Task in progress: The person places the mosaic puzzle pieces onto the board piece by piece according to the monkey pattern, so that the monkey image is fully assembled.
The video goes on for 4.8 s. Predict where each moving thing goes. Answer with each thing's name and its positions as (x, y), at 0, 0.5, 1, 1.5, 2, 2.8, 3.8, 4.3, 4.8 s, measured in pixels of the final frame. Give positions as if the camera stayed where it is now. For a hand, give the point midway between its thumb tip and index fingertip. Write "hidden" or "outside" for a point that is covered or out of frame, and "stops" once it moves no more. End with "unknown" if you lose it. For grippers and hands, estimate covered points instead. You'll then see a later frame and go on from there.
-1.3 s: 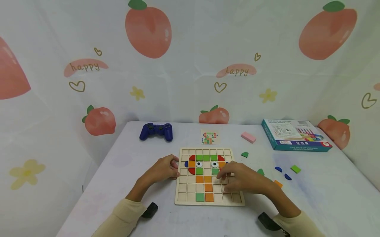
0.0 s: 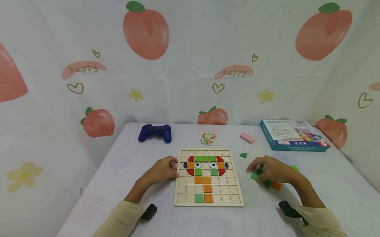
green square tile: (255, 176) (254, 176) (253, 174) (245, 173) (231, 177) (208, 184) (199, 189) stops
right hand: (251, 179) (251, 178) (251, 177) (243, 175) (229, 180) (204, 188) (195, 191) (205, 181) (226, 164)

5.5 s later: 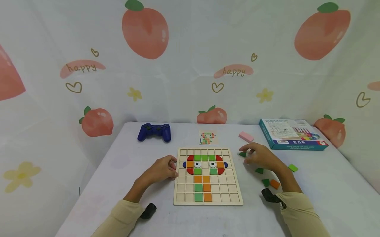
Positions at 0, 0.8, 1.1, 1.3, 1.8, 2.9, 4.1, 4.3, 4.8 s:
green quarter-circle tile: (243, 154) (242, 159) (242, 159) (242, 159) (235, 161) (214, 184) (215, 189) stops
right hand: (240, 158) (240, 161) (241, 161) (240, 162) (233, 164) (212, 188) (212, 185) (217, 178) (247, 168)

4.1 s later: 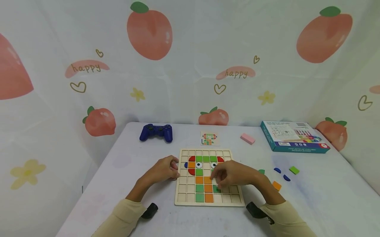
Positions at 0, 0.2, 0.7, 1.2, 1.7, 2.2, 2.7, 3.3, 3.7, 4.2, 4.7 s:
lime green square tile: (294, 170) (294, 170) (294, 170) (294, 169) (294, 169) (295, 172) (294, 172) (272, 170) (250, 170) (230, 170) (211, 173)
right hand: (214, 185) (218, 179) (248, 169) (280, 171) (292, 172) (294, 174) (293, 174) (270, 172) (248, 172) (228, 172) (209, 175)

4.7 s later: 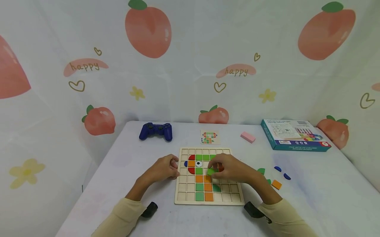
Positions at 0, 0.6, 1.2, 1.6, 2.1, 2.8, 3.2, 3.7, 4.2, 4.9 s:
lime green square tile: (211, 172) (196, 177) (191, 186) stops
right hand: (209, 174) (193, 180) (188, 189) (187, 190) (188, 190) (212, 170) (226, 165) (243, 167) (257, 170) (260, 171)

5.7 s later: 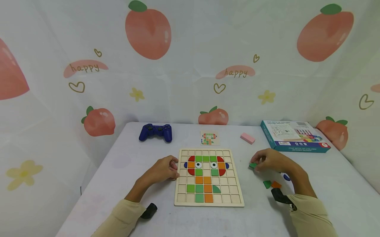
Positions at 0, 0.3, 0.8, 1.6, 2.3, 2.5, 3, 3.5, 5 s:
green quarter-circle tile: (253, 166) (245, 163) (230, 163) (210, 172) (194, 178) (192, 178) stops
right hand: (253, 168) (244, 165) (229, 165) (208, 175) (192, 181) (190, 181) (188, 183) (194, 180) (264, 185)

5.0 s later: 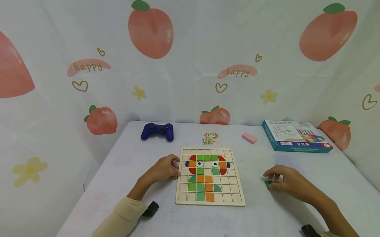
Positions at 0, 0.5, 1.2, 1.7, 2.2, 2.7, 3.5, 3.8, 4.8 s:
orange square tile: hidden (278, 185) (278, 183) (263, 180) (242, 179) (221, 180) (196, 191) (193, 194) (191, 196)
right hand: (265, 184) (277, 187) (277, 185) (261, 183) (240, 182) (219, 184) (193, 194) (190, 197) (196, 195)

